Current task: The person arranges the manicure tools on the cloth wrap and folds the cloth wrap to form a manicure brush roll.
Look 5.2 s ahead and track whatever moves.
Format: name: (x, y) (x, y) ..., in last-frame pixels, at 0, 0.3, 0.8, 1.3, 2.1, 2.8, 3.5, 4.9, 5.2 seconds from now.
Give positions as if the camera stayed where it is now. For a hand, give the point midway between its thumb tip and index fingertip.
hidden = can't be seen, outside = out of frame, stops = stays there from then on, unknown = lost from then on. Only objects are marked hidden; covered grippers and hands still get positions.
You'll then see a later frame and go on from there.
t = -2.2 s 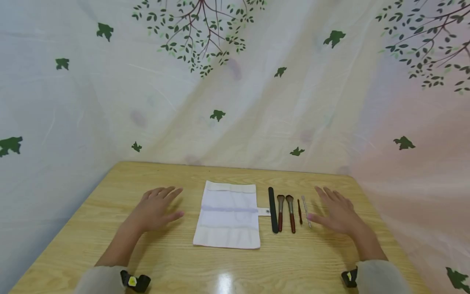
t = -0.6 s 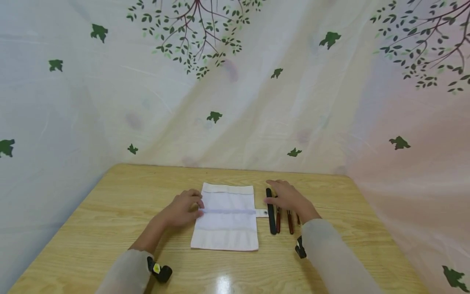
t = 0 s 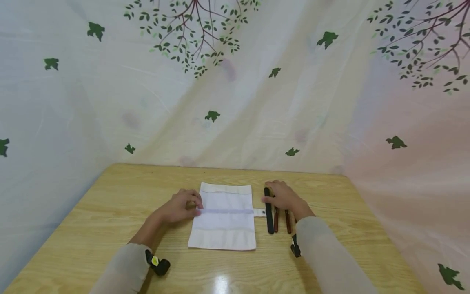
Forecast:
black nail file: (269, 211) (269, 210) (268, 210) (269, 209) (272, 200) (256, 190) (234, 187) (212, 185) (211, 187)
right hand: (264, 190) (264, 190) (262, 192) (265, 190) (268, 175) (258, 165) (237, 162) (222, 163) (220, 168)

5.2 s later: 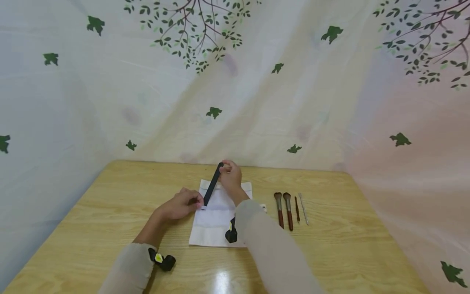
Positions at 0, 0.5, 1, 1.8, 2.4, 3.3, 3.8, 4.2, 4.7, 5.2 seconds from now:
black nail file: (213, 185) (207, 191) (206, 198) (206, 200) (204, 204) (204, 210) (203, 211) (203, 210) (203, 218) (203, 218)
right hand: (221, 165) (215, 170) (212, 175) (211, 178) (209, 182) (207, 184) (206, 188) (205, 187) (209, 181) (221, 173)

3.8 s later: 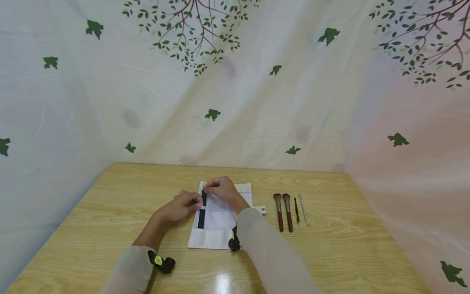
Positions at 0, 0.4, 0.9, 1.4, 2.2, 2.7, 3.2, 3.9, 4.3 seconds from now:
left hand: (201, 206) (201, 206) (203, 206) (208, 202) (213, 209) stops
right hand: (205, 190) (205, 189) (208, 182) (220, 175) (243, 174) (258, 178) (273, 187) (270, 203) (266, 202)

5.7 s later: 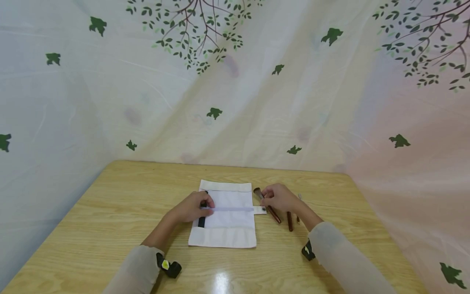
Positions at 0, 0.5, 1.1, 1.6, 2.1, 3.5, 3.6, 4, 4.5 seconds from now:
red-handled makeup brush: (267, 206) (257, 196) (239, 188) (226, 182) (219, 184) (218, 196) stops
right hand: (261, 199) (251, 187) (234, 180) (224, 174) (219, 175) (218, 184) stops

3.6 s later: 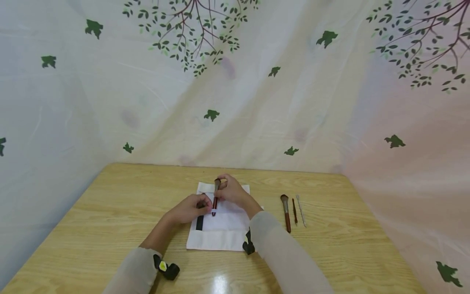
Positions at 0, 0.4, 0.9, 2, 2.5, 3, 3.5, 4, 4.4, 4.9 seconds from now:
red-handled makeup brush: (216, 198) (215, 199) (215, 201) (213, 211) (212, 213) (212, 215) stops
right hand: (216, 186) (215, 187) (215, 186) (216, 194) (216, 197) (216, 199) (216, 201) (216, 202) (218, 198) (231, 191)

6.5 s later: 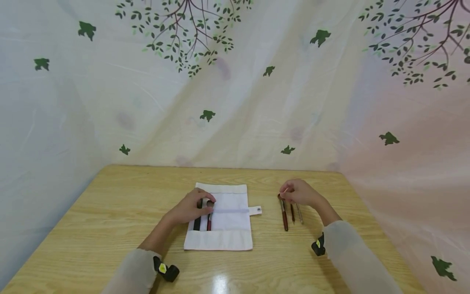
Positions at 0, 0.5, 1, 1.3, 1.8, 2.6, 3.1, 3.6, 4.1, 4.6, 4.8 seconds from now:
red-handled makeup brush: (283, 212) (283, 212) (279, 212) (274, 212) (271, 213) (266, 203) (251, 189) (236, 185) (227, 186) (221, 190) (221, 191)
right hand: (281, 194) (281, 199) (277, 203) (272, 203) (267, 202) (261, 191) (248, 178) (235, 174) (227, 174) (222, 179) (222, 179)

